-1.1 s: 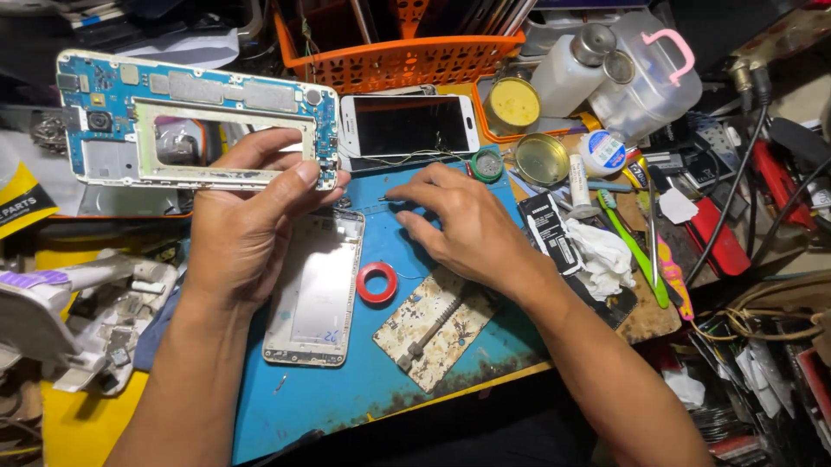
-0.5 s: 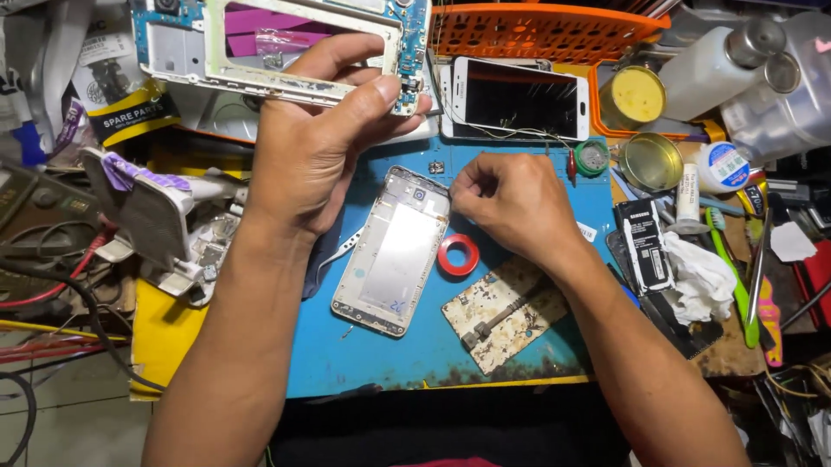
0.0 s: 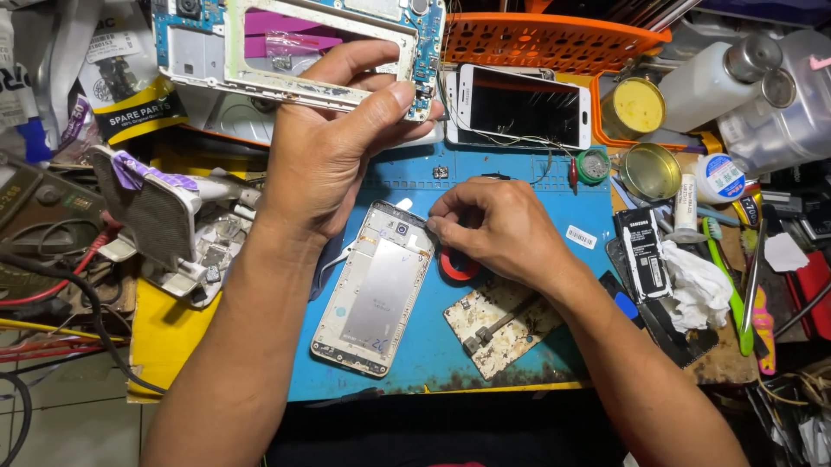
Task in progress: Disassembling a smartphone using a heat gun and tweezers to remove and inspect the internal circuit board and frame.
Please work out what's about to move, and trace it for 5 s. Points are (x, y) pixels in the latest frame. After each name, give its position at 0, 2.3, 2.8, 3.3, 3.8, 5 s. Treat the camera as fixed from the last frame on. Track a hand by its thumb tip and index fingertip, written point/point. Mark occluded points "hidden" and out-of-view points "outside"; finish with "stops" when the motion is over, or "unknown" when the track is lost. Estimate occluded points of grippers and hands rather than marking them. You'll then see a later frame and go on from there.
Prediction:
white phone midframe: (299, 45) (435, 139) (449, 146) (449, 148) (444, 155) (487, 179)
blue circuit board: (377, 10) (457, 117) (470, 122) (471, 124) (467, 130) (513, 158)
blue-handled pry tool: (718, 215) (718, 215) (718, 215) (718, 215) (739, 223) (741, 273)
silver phone back cover: (374, 288) (406, 284) stops
left hand: (408, 91)/(400, 55) (502, 216)/(505, 192) (515, 219)/(516, 194) (513, 224)/(516, 200) (510, 228)/(511, 203) (541, 258)/(546, 233)

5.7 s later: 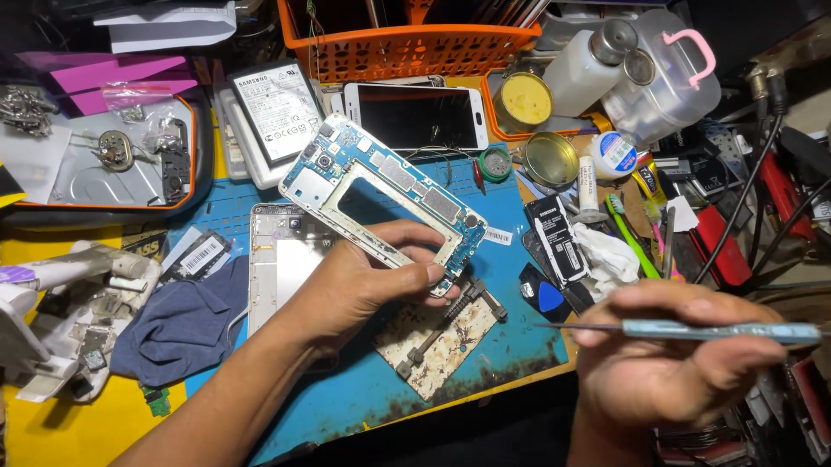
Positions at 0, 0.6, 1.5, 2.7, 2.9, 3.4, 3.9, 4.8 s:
white phone midframe: (382, 205) (384, 206) (385, 209) (396, 244) (382, 297) (369, 181) (373, 187) (393, 213)
blue circuit board: (403, 178) (406, 181) (408, 183) (419, 207) (500, 384) (462, 329) (478, 378) (457, 198)
blue-handled pry tool: (714, 332) (590, 283) (572, 279) (704, 239) (697, 246) (650, 233) stops
left hand: (442, 271)/(447, 247) (447, 279)/(456, 257) (447, 282)/(458, 260) (461, 349)/(473, 323) (460, 319)/(477, 295) (430, 264)/(439, 241) (429, 263)/(439, 247) (442, 296)/(456, 275)
right hand: (768, 349)/(698, 302) (526, 267)/(558, 269) (511, 266)/(543, 268) (647, 261)/(676, 228) (656, 273)/(699, 236) (637, 257)/(660, 228) (475, 361)/(446, 348) (466, 227)/(441, 195)

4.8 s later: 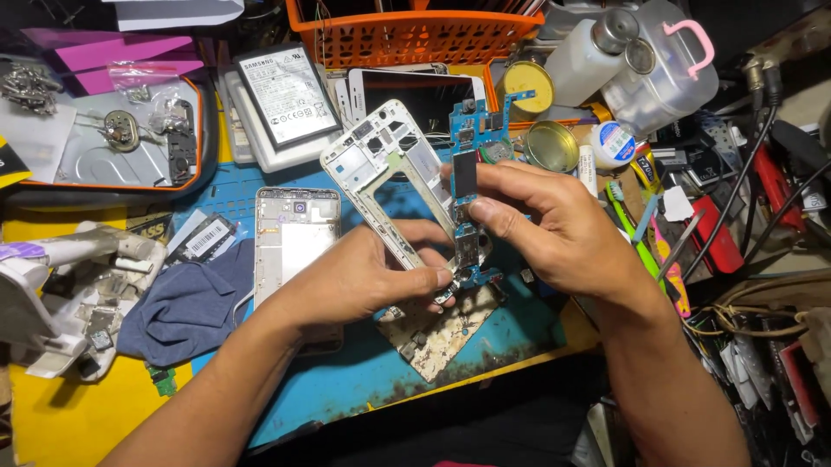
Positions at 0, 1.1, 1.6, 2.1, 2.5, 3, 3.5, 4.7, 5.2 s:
white phone midframe: (400, 195) (401, 192) (400, 189) (393, 187) (393, 185) (403, 184) (409, 195) (424, 226) (431, 230)
blue circuit board: (465, 179) (503, 193) (519, 193) (593, 255) (597, 215) (527, 209) (493, 186) (455, 196) (459, 202)
left hand: (449, 276)/(461, 257) (448, 266)/(469, 257) (451, 264)/(464, 248) (453, 246)/(462, 238) (449, 239)/(464, 234) (454, 260)/(474, 246) (455, 273)/(475, 262) (462, 290)/(482, 276) (469, 303)/(490, 289)
right hand: (473, 207)/(449, 176) (503, 215)/(506, 192) (516, 223)/(494, 186) (539, 268)/(540, 208) (568, 227)/(575, 196) (517, 239)/(505, 213) (493, 211)/(496, 152) (458, 213)/(453, 163) (466, 218)/(456, 182)

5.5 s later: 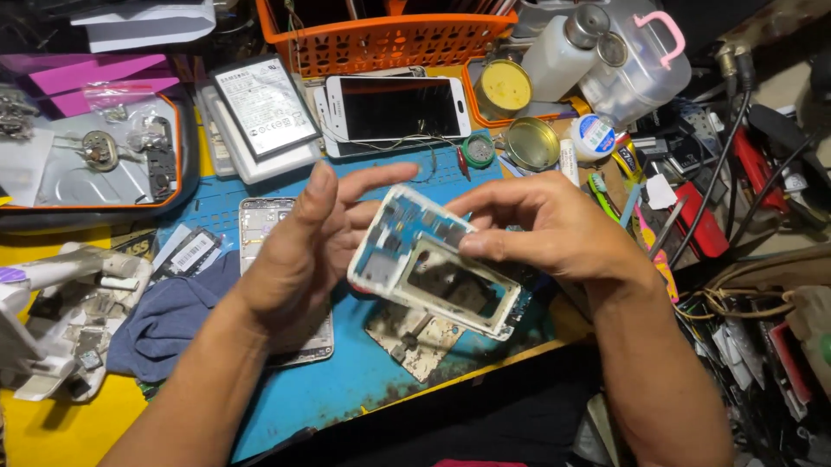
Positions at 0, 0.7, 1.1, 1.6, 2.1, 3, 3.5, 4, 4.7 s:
white phone midframe: (439, 262) (461, 289) (435, 335) (440, 331) (430, 335) (428, 329) (428, 320) (426, 322) (419, 322)
blue circuit board: (448, 231) (455, 265) (401, 332) (410, 336) (406, 344) (402, 342) (428, 278) (426, 280) (438, 266)
left hand: (353, 192)/(422, 183) (436, 283)/(431, 282) (448, 276)/(435, 285) (447, 276)/(439, 278) (450, 285)/(450, 279) (453, 283)/(458, 277) (457, 275)/(448, 293) (449, 287)/(451, 295) (454, 266)/(442, 299)
right hand: (460, 249)/(440, 216) (523, 269)/(524, 211) (479, 300)/(480, 248) (486, 289)/(494, 257) (484, 290)/(489, 280) (488, 293)/(493, 289) (480, 291)/(485, 290) (470, 296)/(479, 289) (476, 278)/(482, 261)

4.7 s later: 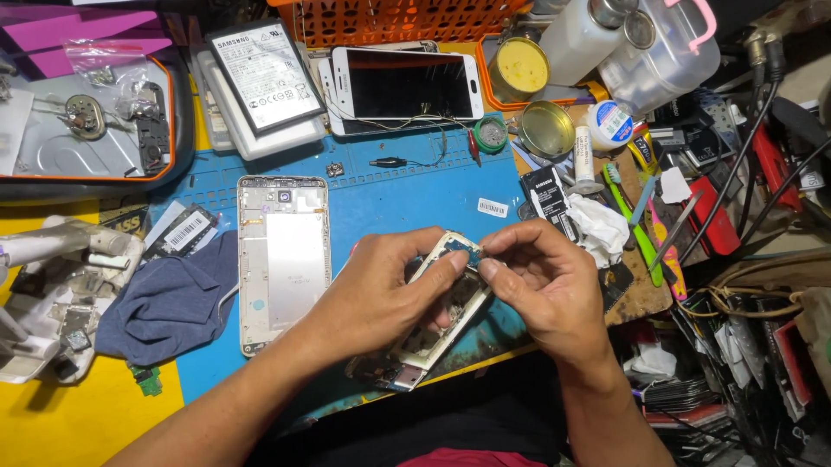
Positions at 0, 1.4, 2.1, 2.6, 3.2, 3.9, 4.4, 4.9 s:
white phone midframe: (426, 311) (427, 310) (426, 312) (419, 323) (412, 320) (411, 321) (405, 327) (404, 331)
blue circuit board: (448, 253) (446, 248) (434, 253) (433, 261) (429, 258) (426, 266) (433, 270) (433, 270)
left hand: (466, 254)/(452, 289) (463, 249)/(446, 284) (466, 252)/(447, 282) (463, 272)/(458, 284) (461, 273)/(457, 283) (464, 269)/(453, 282) (462, 276)/(451, 287) (448, 284)/(447, 296)
right hand: (486, 267)/(493, 249) (484, 263)/(485, 239) (483, 277)/(486, 247) (475, 284)/(480, 256) (477, 282)/(479, 256) (473, 281)/(478, 260) (464, 285)/(469, 261) (465, 287)/(465, 268)

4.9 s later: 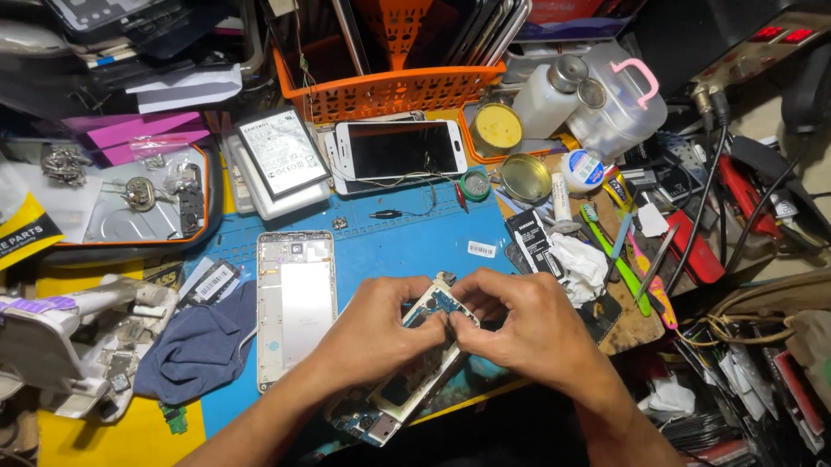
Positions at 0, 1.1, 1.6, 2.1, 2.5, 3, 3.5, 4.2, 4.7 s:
white phone midframe: (403, 363) (391, 210) (416, 218) (426, 225) (426, 226) (429, 232) (428, 233) (410, 227) (419, 225)
blue circuit board: (426, 306) (415, 190) (446, 203) (454, 208) (456, 212) (460, 216) (460, 216) (440, 215) (448, 214)
blue-handled pry tool: (621, 236) (621, 236) (624, 234) (736, 263) (595, 316) (587, 316) (582, 313) (584, 230) (589, 227)
metal tweezers: (656, 263) (656, 263) (656, 263) (656, 263) (656, 263) (656, 263) (656, 263) (656, 263) (671, 239)
left hand: (440, 317)/(440, 329) (427, 277)/(443, 257) (448, 304)/(446, 243) (449, 308)/(452, 246) (448, 310)/(458, 258) (446, 316)/(463, 273) (446, 313)/(462, 279) (434, 300)/(431, 279) (440, 296)/(441, 278)
right hand: (456, 320)/(456, 303) (491, 299)/(490, 277) (608, 258)/(628, 232) (654, 268)/(692, 239) (509, 305)/(523, 300) (502, 306)/(517, 303) (500, 304)/(514, 304) (595, 267)/(603, 243) (662, 258)/(683, 231)

